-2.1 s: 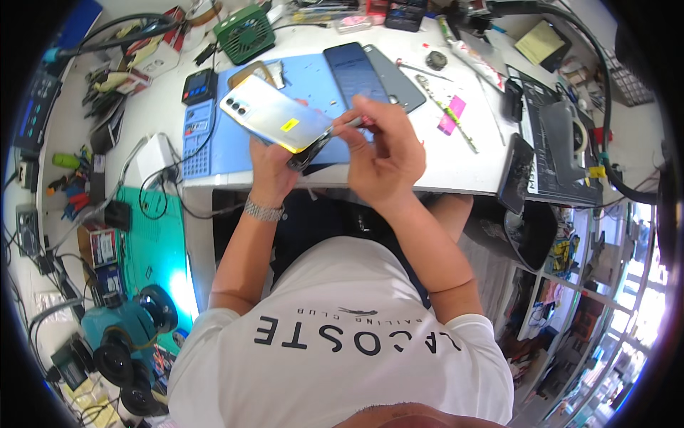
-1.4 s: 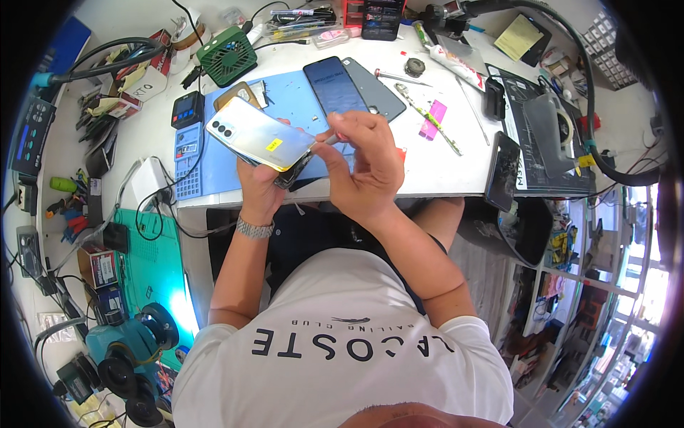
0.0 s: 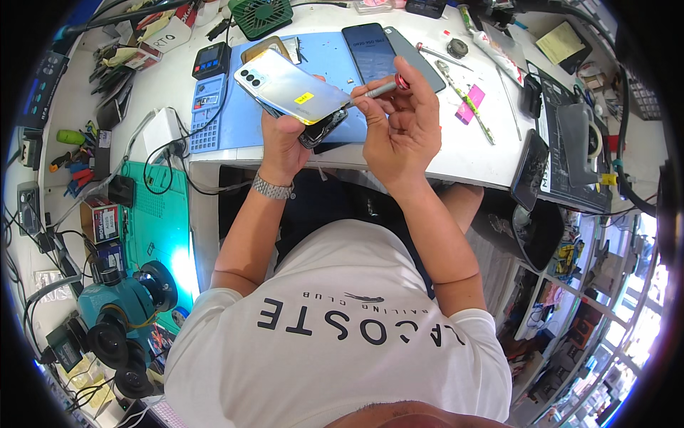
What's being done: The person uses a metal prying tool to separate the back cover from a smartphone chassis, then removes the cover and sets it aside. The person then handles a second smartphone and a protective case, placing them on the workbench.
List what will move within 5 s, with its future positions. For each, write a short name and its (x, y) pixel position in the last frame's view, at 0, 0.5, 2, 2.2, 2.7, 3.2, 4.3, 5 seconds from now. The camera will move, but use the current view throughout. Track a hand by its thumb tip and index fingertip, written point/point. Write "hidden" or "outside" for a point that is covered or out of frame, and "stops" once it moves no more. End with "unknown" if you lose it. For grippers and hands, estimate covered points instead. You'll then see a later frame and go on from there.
silver-blue smartphone with loose back cover: (293, 92) (293, 90) (293, 91) (290, 91) (287, 90) (289, 80) (307, 19) (304, 30)
silver screwdriver with red cap: (374, 93) (366, 95) (376, 98) (422, 94) (472, 69) hidden (470, 87) (470, 87)
left hand: (298, 117)/(308, 75) (304, 115)/(311, 79) (300, 115)/(309, 76) (300, 115)/(306, 76) (293, 114)/(299, 72) (308, 88)/(301, 60) (333, 30)/(302, 13) (334, 44)/(290, 28)
right hand: (362, 101)/(392, 63) (358, 100)/(372, 71) (364, 107)/(409, 67) (414, 99)/(463, 72) (475, 85)/(474, 65) (444, 73)/(442, 63) (342, 66)/(335, 50) (346, 63)/(338, 52)

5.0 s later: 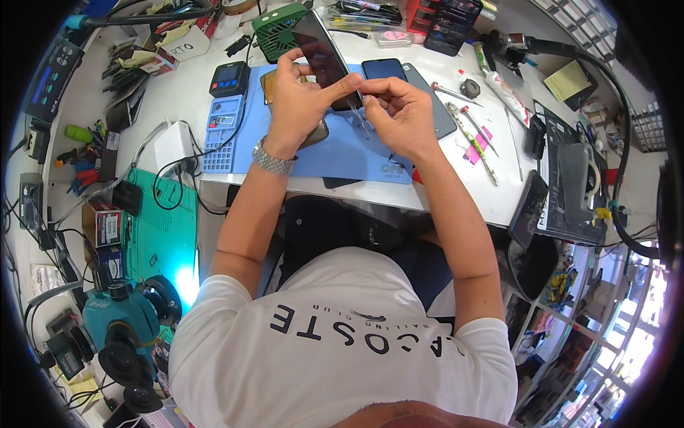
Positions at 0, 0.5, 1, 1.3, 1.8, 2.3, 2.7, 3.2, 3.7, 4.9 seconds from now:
silver-blue smartphone with loose back cover: (327, 62) (330, 82) (326, 85) (319, 87) (331, 106) (337, 116) (337, 114) (310, 77) (309, 78) (295, 69)
long thin metal prying tool: (514, 144) (514, 144) (514, 144) (514, 144) (514, 144) (514, 144) (514, 144) (514, 144) (515, 132) (427, 84)
left hand: (356, 81)/(312, 56) (322, 55)/(323, 56) (296, 46)/(346, 53) (283, 44)/(325, 46) (307, 58)/(332, 76) (317, 69)/(342, 86) (313, 72)/(329, 87) (306, 55)/(316, 57) (309, 52)/(321, 56) (309, 50)/(312, 50)
right hand: (366, 101)/(358, 89) (368, 90)/(362, 71) (362, 100)/(356, 69) (363, 103)/(360, 79) (353, 125)/(374, 119) (351, 133)/(380, 127) (364, 125)/(374, 129) (496, 138)/(501, 134) (513, 150)/(526, 142) (370, 81)/(382, 74)

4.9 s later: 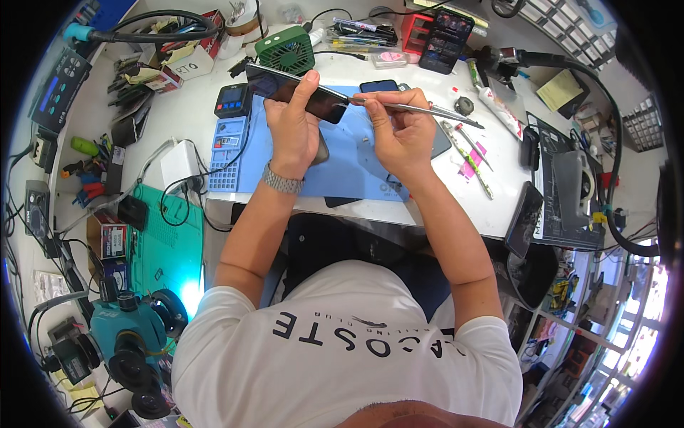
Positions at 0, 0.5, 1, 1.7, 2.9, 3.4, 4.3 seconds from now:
silver-blue smartphone with loose back cover: (297, 93) (296, 94) (292, 95) (292, 95) (297, 89) (307, 86) (334, 96)
long thin metal prying tool: (419, 110) (395, 124) (378, 161) (380, 154) (448, 101) (468, 120) (486, 139)
left hand: (310, 75)/(312, 75) (320, 81)/(303, 73) (317, 79)/(289, 71) (323, 85)/(295, 71) (284, 79)/(302, 74) (292, 71)/(321, 64) (302, 77)/(351, 77)
right hand: (367, 104)/(379, 97) (363, 112)/(373, 111) (356, 119)/(358, 117) (354, 110)/(358, 110) (402, 112)/(407, 114) (489, 149)/(487, 148) (359, 144)/(354, 129)

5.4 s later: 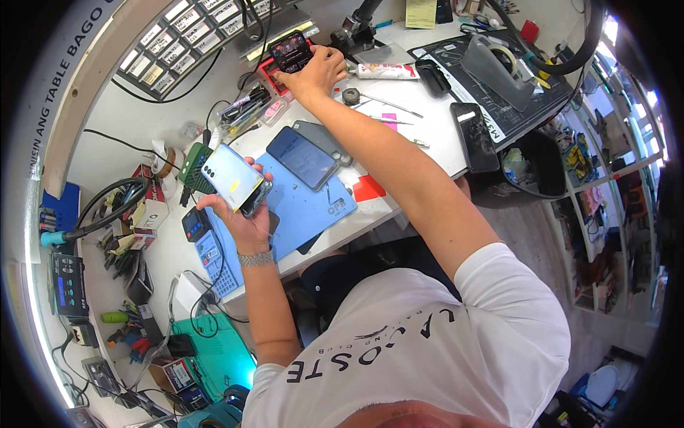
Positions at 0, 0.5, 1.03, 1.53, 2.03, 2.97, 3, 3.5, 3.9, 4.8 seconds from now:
silver screwdriver with red cap: (393, 121) (393, 121) (393, 121) (393, 121) (393, 121) (289, 154) (279, 165) (262, 199) (262, 198) (246, 206)
right hand: (279, 76)/(316, 51) (281, 74)/(315, 50) (282, 76)/(308, 54) (272, 185)/(263, 175) (298, 151)/(294, 138) (298, 147)/(315, 100) (290, 158)/(307, 110) (276, 190)/(286, 161) (274, 189)/(286, 160) (268, 188)/(257, 172)

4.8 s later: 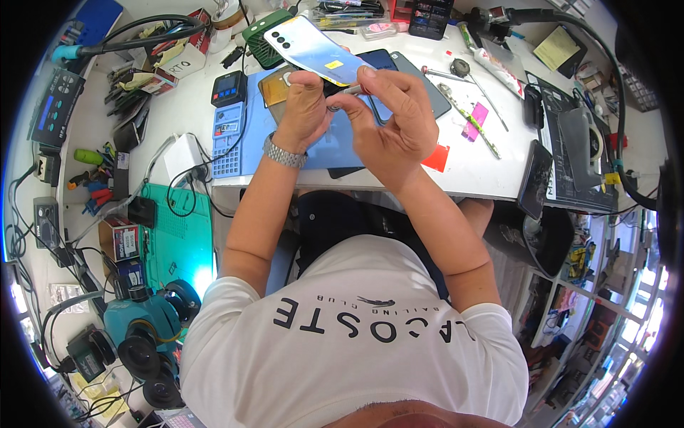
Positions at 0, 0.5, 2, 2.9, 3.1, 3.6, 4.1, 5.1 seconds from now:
silver screwdriver with red cap: (353, 90) (367, 93) (384, 79) (384, 90) (385, 90) (376, 97) (384, 89) (387, 95)
left hand: (306, 73)/(344, 58) (300, 69)/(346, 52) (277, 67)/(342, 48) (286, 80)/(349, 50) (288, 80)/(349, 52) (303, 79)/(347, 53) (276, 72)/(343, 49) (292, 82)/(354, 54)
right hand: (358, 91)/(371, 66) (368, 93)/(393, 66) (379, 85)/(407, 64) (380, 93)/(416, 70) (380, 93)/(416, 70) (377, 99)/(396, 83) (387, 88)/(420, 72) (398, 77)/(415, 63)

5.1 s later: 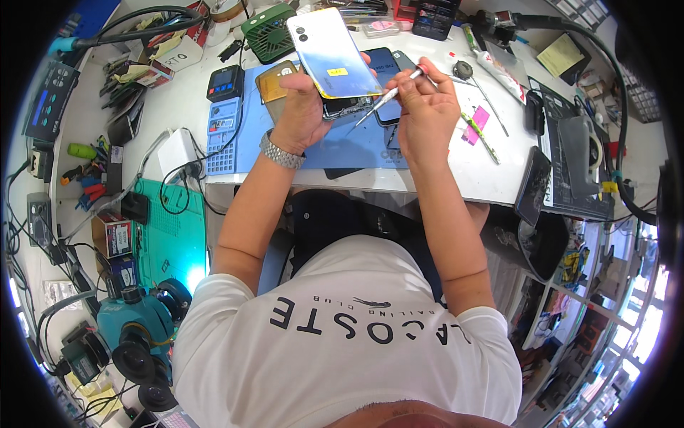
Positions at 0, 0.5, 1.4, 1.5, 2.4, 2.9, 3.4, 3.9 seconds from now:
silver-blue smartphone with loose back cover: (332, 57) (331, 57) (324, 55) (322, 54) (320, 53) (318, 52) (318, 52) (309, 49)
silver screwdriver with red cap: (389, 96) (390, 92) (363, 91) (362, 89) (361, 89) (365, 89) (361, 84) (410, 79)
left hand: (291, 80)/(356, 52) (295, 80)/(354, 51) (309, 62)/(346, 55) (305, 60)/(342, 54) (298, 61)/(341, 53) (297, 65)/(341, 52) (294, 64)/(339, 50) (263, 64)/(330, 42)
right hand: (401, 78)/(418, 64) (396, 85)/(431, 69) (373, 85)/(383, 78) (373, 85)/(384, 75) (359, 87)/(380, 70) (357, 85)/(380, 58) (364, 84)/(380, 47) (408, 82)/(422, 61)

